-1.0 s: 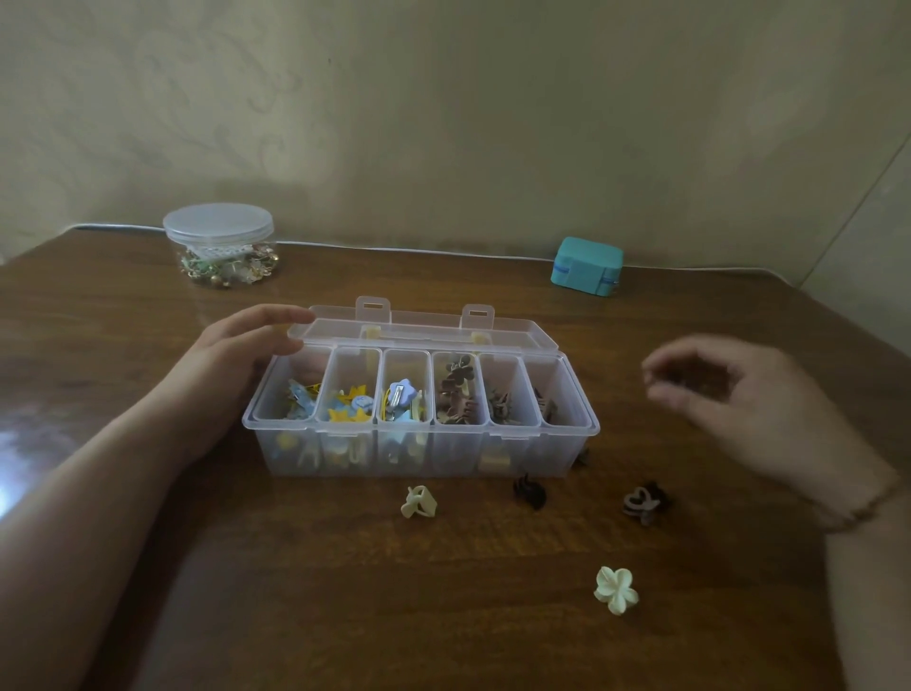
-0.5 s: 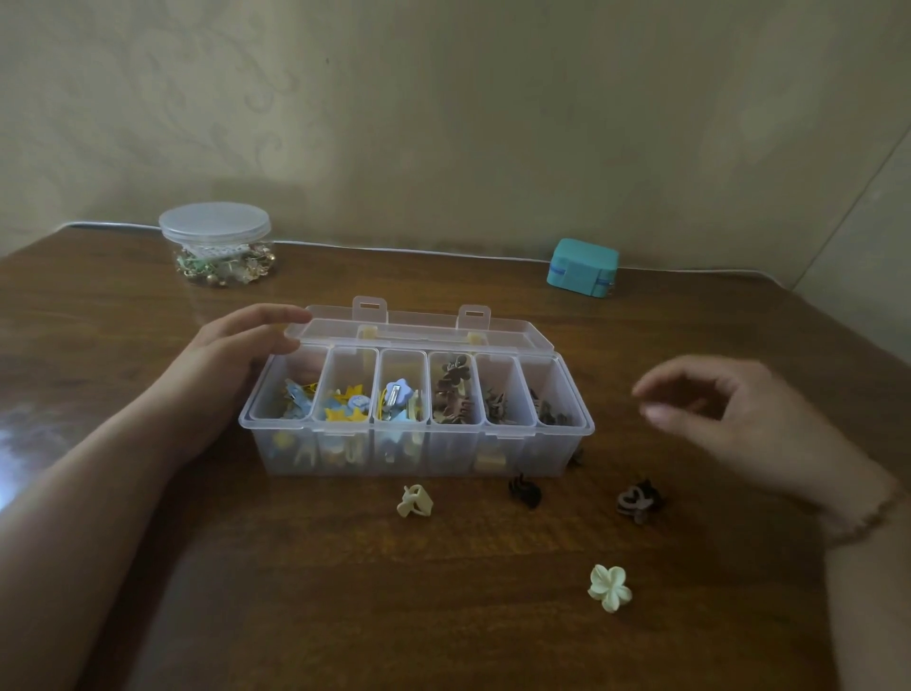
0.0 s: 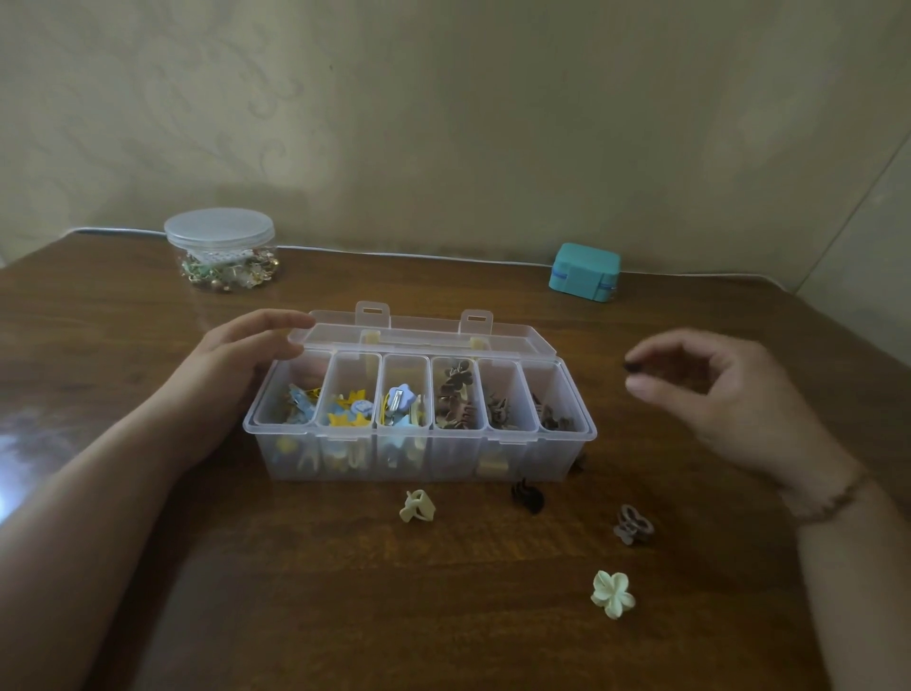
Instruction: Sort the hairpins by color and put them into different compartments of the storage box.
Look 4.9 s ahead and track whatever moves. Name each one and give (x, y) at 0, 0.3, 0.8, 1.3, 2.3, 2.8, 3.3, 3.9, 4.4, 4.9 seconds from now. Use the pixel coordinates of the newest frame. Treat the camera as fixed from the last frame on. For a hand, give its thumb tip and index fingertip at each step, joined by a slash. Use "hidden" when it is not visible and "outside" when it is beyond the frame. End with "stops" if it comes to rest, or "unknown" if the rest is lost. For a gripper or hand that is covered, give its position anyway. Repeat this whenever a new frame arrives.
brown openwork hair clip: (633, 524) (633, 524) (618, 475) hidden hidden hidden hidden hidden hidden hidden
cream flower hair clip: (612, 594) (612, 594) (612, 594) (612, 594) (612, 594) (612, 594) (612, 594) (579, 419) (535, 417) (496, 415)
cream openwork hair clip: (417, 506) (417, 506) (417, 506) (417, 506) (417, 506) (417, 506) (417, 506) (417, 506) (417, 506) (496, 342)
left hand: (304, 353)/(325, 323) (296, 352)/(323, 321) (295, 353)/(324, 322) (295, 355)/(323, 325) (294, 353)/(322, 321) (297, 352)/(322, 321) (295, 353)/(322, 321) (295, 353)/(321, 321) (293, 356)/(319, 326) (295, 350)/(303, 296)
right hand: (626, 378)/(624, 358) (594, 371)/(581, 345) (623, 489)/(603, 463) (606, 389)/(599, 379) (585, 501)/(575, 495) (537, 513)/(512, 489) (587, 415)/(580, 418) (568, 437)/(563, 416) (429, 470)/(416, 441) (493, 357)/(492, 340)

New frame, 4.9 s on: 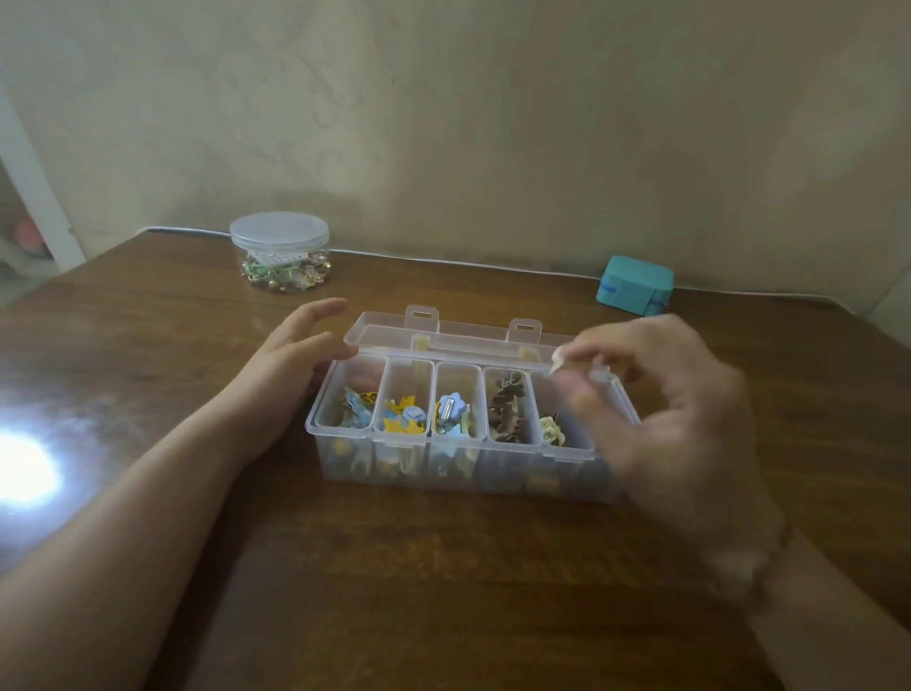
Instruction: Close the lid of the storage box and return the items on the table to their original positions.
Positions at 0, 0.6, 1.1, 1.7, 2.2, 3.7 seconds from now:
clear storage box with yellow handle: (473, 422) (486, 413) (493, 431) (482, 399) (472, 248) (488, 238)
cream openwork hair clip: (559, 359) (550, 404) hidden hidden hidden hidden
round clear jar of jewelry: (282, 252) (282, 252) (282, 252) (282, 252) (282, 252) (447, 188)
left hand: (353, 354)/(361, 301) (278, 245)/(344, 306) (428, 494)/(380, 404) (421, 464)/(418, 390) (432, 249)/(435, 220) (474, 216)/(421, 146)
right hand: (558, 374)/(558, 357) (789, 304)/(685, 266) (561, 463)/(541, 378) (560, 432)/(551, 387) (515, 257)/(508, 240) (595, 288)/(640, 272)

